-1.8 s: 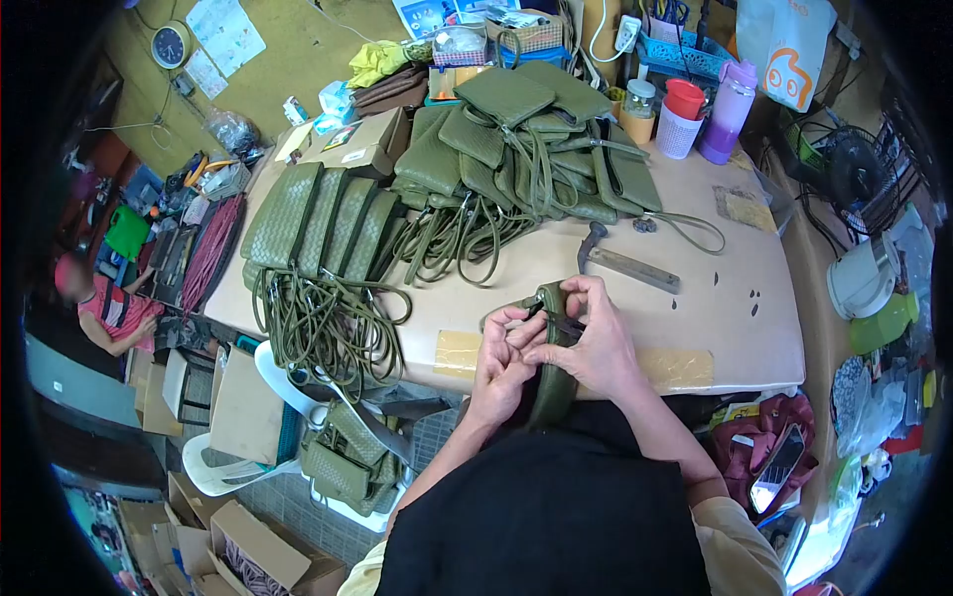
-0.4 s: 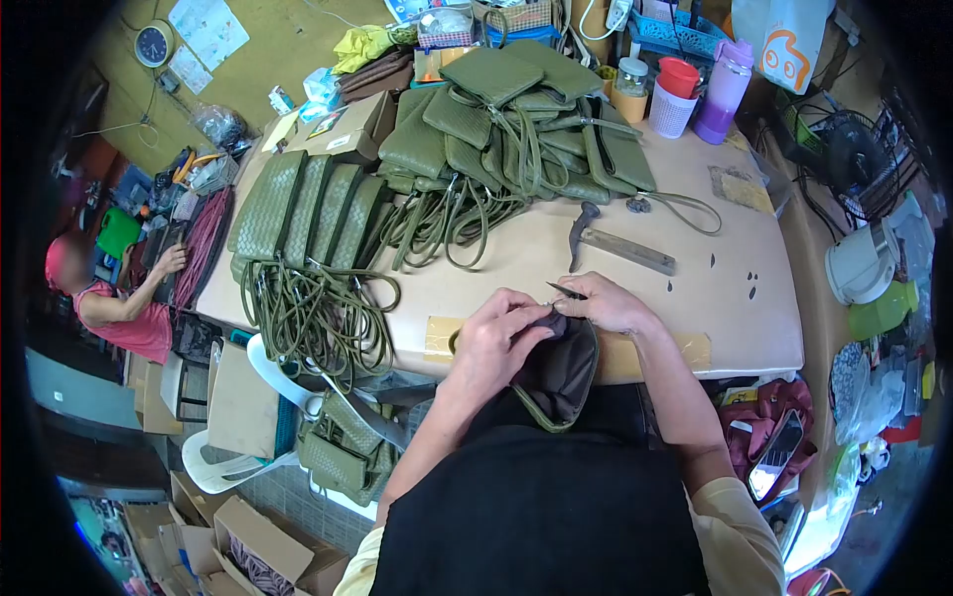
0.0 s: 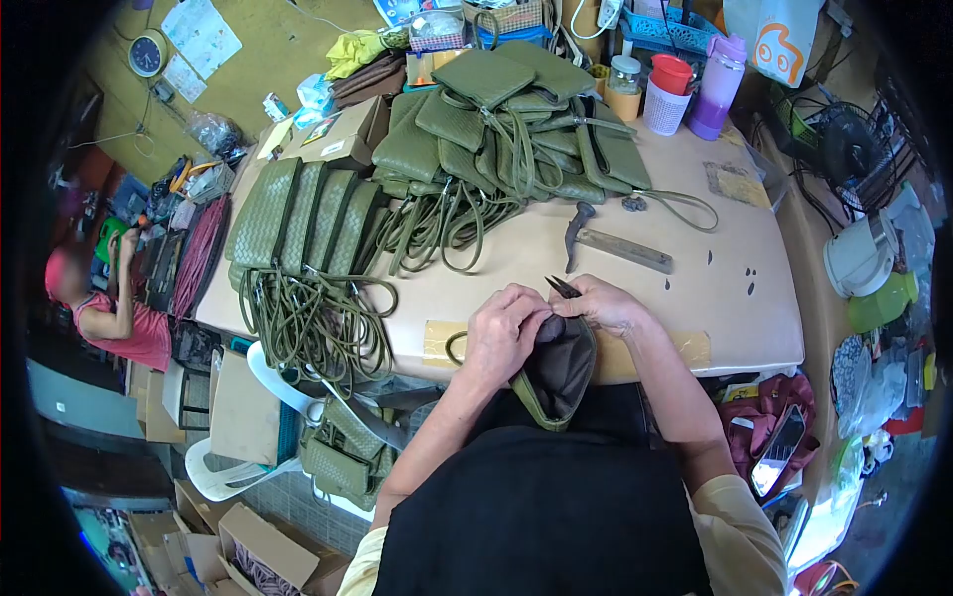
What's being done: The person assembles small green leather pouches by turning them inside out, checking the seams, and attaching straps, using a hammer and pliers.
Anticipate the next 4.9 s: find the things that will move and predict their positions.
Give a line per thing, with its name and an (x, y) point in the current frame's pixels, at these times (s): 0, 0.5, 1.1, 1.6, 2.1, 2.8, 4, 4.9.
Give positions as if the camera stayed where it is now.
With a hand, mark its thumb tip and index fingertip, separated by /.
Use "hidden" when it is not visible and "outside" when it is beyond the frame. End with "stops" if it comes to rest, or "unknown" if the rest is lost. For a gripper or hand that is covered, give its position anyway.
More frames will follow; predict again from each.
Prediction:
black thread snips: (567, 289) (574, 297) (579, 296) (561, 289) (575, 282) hidden hidden (617, 277)
left hand: (542, 314)/(541, 305) (527, 303)/(523, 310) (531, 306)/(520, 304) (525, 335)/(529, 316) (526, 298)/(524, 309) (527, 308)/(524, 315) (502, 298)/(509, 311) (381, 362)/(362, 343)
right hand: (547, 309)/(557, 311) (560, 305)/(571, 287) (560, 311)/(570, 293) (542, 303)/(539, 300) (561, 293)/(568, 276) (564, 324)/(569, 311) (546, 338)/(551, 313) (613, 283)/(621, 259)

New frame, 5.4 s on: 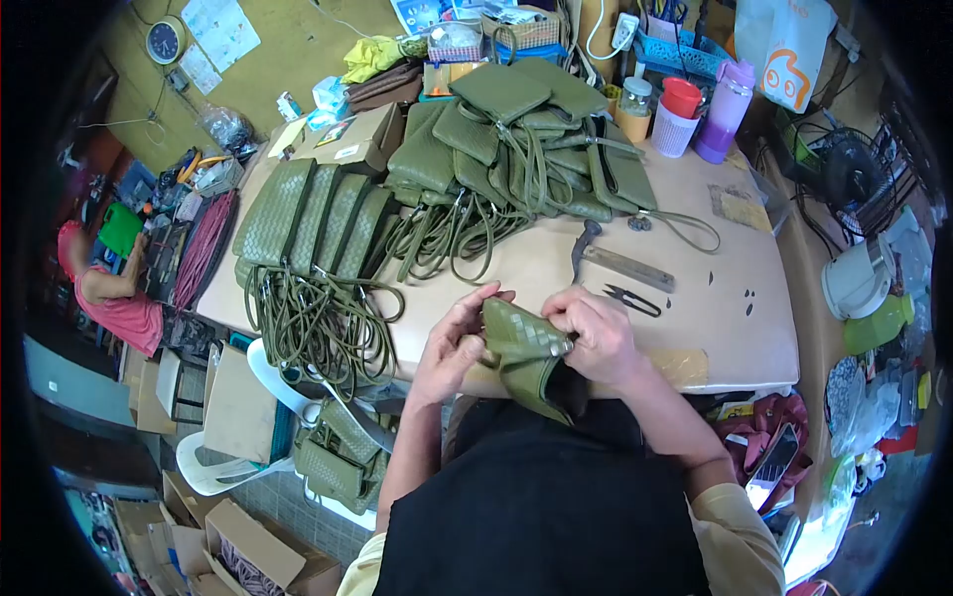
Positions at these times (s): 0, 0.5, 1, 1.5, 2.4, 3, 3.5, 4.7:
green leather pouch with wrist strap: (529, 358) (520, 371) (519, 367) (533, 382) (515, 316) (525, 322) (517, 329) (525, 336)
left hand: (486, 337)/(496, 290) (489, 335)/(495, 323) (489, 324)/(487, 332) (499, 336)/(498, 312) (420, 336)/(425, 315) (479, 369)/(462, 350) (453, 338)/(449, 327) (436, 330)/(437, 322)
right hand: (552, 327)/(568, 329) (553, 339)/(538, 318) (540, 333)/(538, 327) (539, 347)/(541, 341) (563, 332)/(604, 262) (589, 312)/(590, 303) (598, 306)/(608, 311) (603, 297)/(603, 301)

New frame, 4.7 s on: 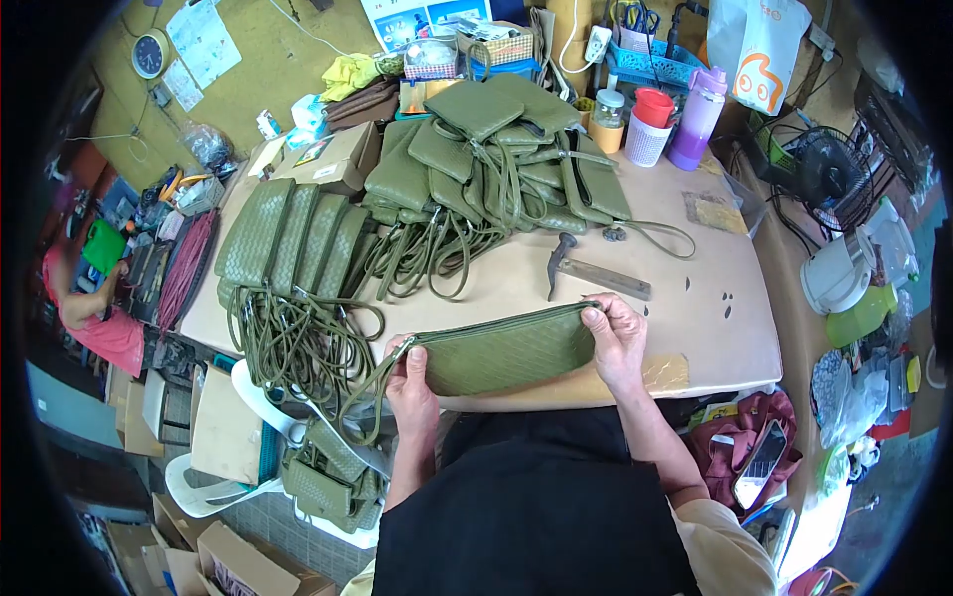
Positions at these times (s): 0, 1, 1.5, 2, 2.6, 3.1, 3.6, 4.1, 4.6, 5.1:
green leather pouch with wrist strap: (503, 350) (534, 338) (543, 341) (534, 340) (534, 343) (510, 345) (522, 363) (512, 380) (512, 376) (531, 379)
left hand: (416, 347)/(416, 339) (461, 357)/(452, 342) (466, 362)/(466, 342) (499, 460)/(495, 448) (477, 353)/(465, 355) (498, 358)/(489, 331) (509, 358)/(502, 344) (496, 358)/(478, 363) (496, 343)/(490, 320) (482, 343)/(476, 353)
right hand: (578, 308)/(579, 312) (621, 299)/(611, 300) (634, 305)/(621, 303) (602, 313)/(599, 305) (596, 311)/(607, 304) (519, 340)/(529, 329) (530, 329)/(519, 330) (553, 314)/(543, 324) (528, 356)/(505, 339) (573, 336)/(536, 324)

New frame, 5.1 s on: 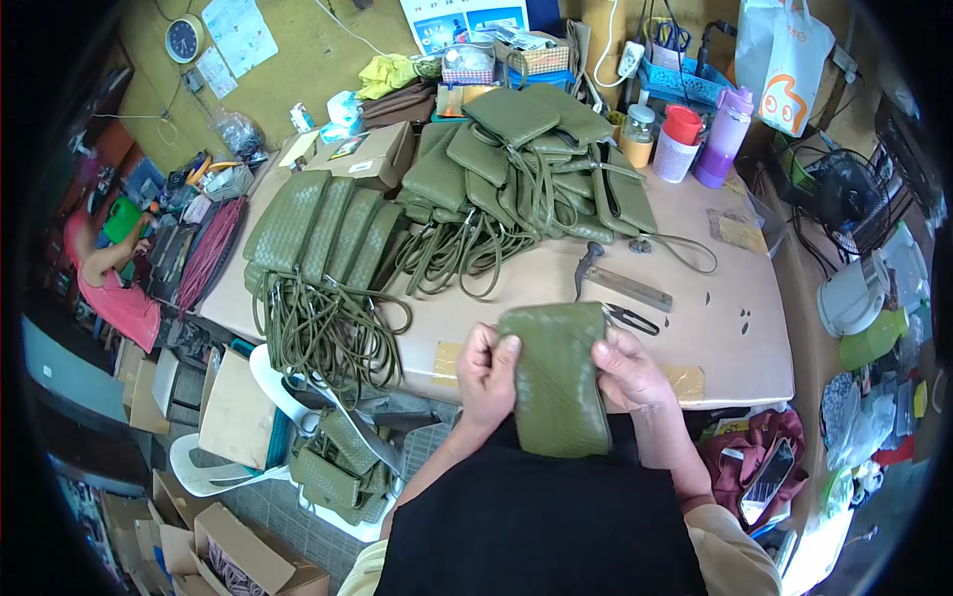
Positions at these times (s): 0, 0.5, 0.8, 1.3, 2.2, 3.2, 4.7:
green leather pouch with wrist strap: (557, 377) (571, 374) (569, 369) (570, 380) (582, 366) (561, 377) (578, 367)
left hand: (512, 341)/(505, 350) (514, 364)/(516, 313) (534, 352)/(530, 314) (544, 358)/(539, 328) (563, 370)/(528, 380) (518, 344)/(519, 330) (559, 355)/(549, 347)
right hand: (601, 337)/(566, 325) (628, 387)/(585, 339) (630, 349)/(578, 324) (615, 333)/(578, 326) (582, 338)/(578, 334) (580, 339)/(561, 331) (569, 349)/(573, 331)

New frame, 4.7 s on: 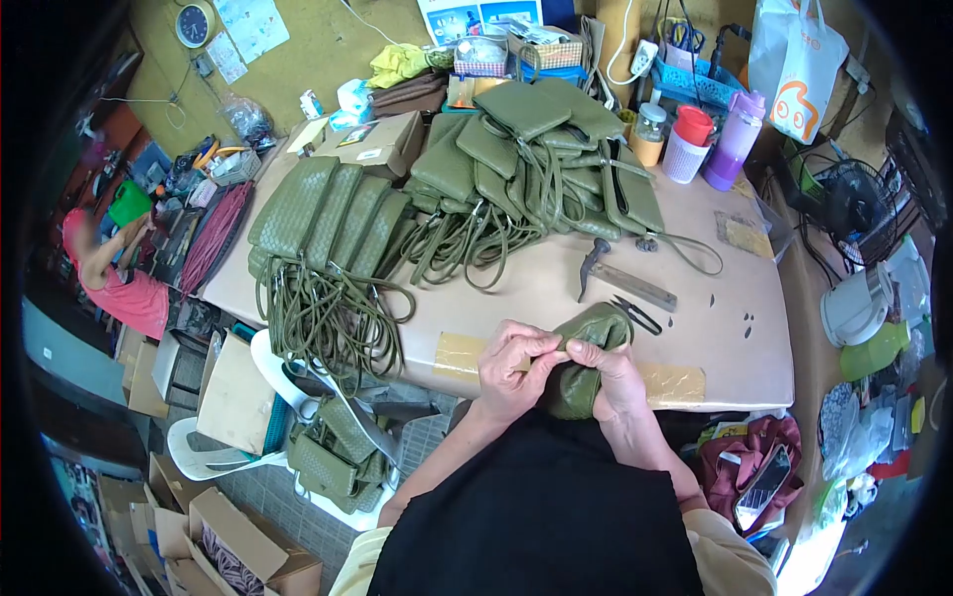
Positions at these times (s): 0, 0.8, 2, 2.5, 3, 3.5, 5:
green leather pouch with wrist strap: (581, 362) (540, 359) (552, 378) (563, 393) (571, 358) (557, 376) (537, 355)
left hand: (562, 349)/(553, 341) (500, 311)/(497, 304) (548, 346)/(537, 332) (552, 348)/(549, 338) (522, 363)/(511, 336) (536, 350)/(532, 344) (489, 340)/(539, 317)
right hand: (573, 344)/(578, 326) (572, 357)/(568, 349) (564, 348)/(572, 331) (564, 336)/(565, 334) (645, 314)/(649, 307) (546, 360)/(554, 342) (561, 321)/(562, 323)

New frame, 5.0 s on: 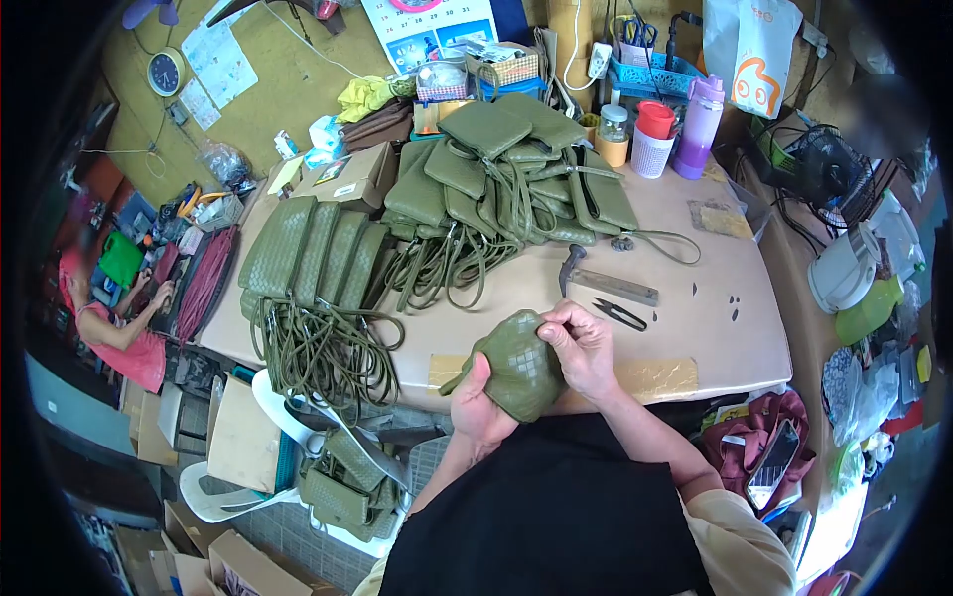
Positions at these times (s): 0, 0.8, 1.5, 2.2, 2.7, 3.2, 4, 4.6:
green leather pouch with wrist strap: (520, 365) (515, 369) (510, 367) (543, 350) (545, 350) (549, 358) (534, 383) (518, 353)
left hand: (471, 356)/(518, 328) (548, 389)/(548, 359) (418, 349)/(459, 322) (478, 384)/(481, 359) (485, 359)/(482, 344) (479, 372)/(471, 356) (514, 385)/(496, 354) (453, 365)/(436, 357)
right hand: (538, 330)/(540, 331) (577, 307)/(525, 318) (551, 355)/(560, 351) (577, 348)/(589, 320) (609, 332)/(612, 320) (619, 331)/(616, 320) (508, 368)/(511, 360) (630, 331)/(634, 332)

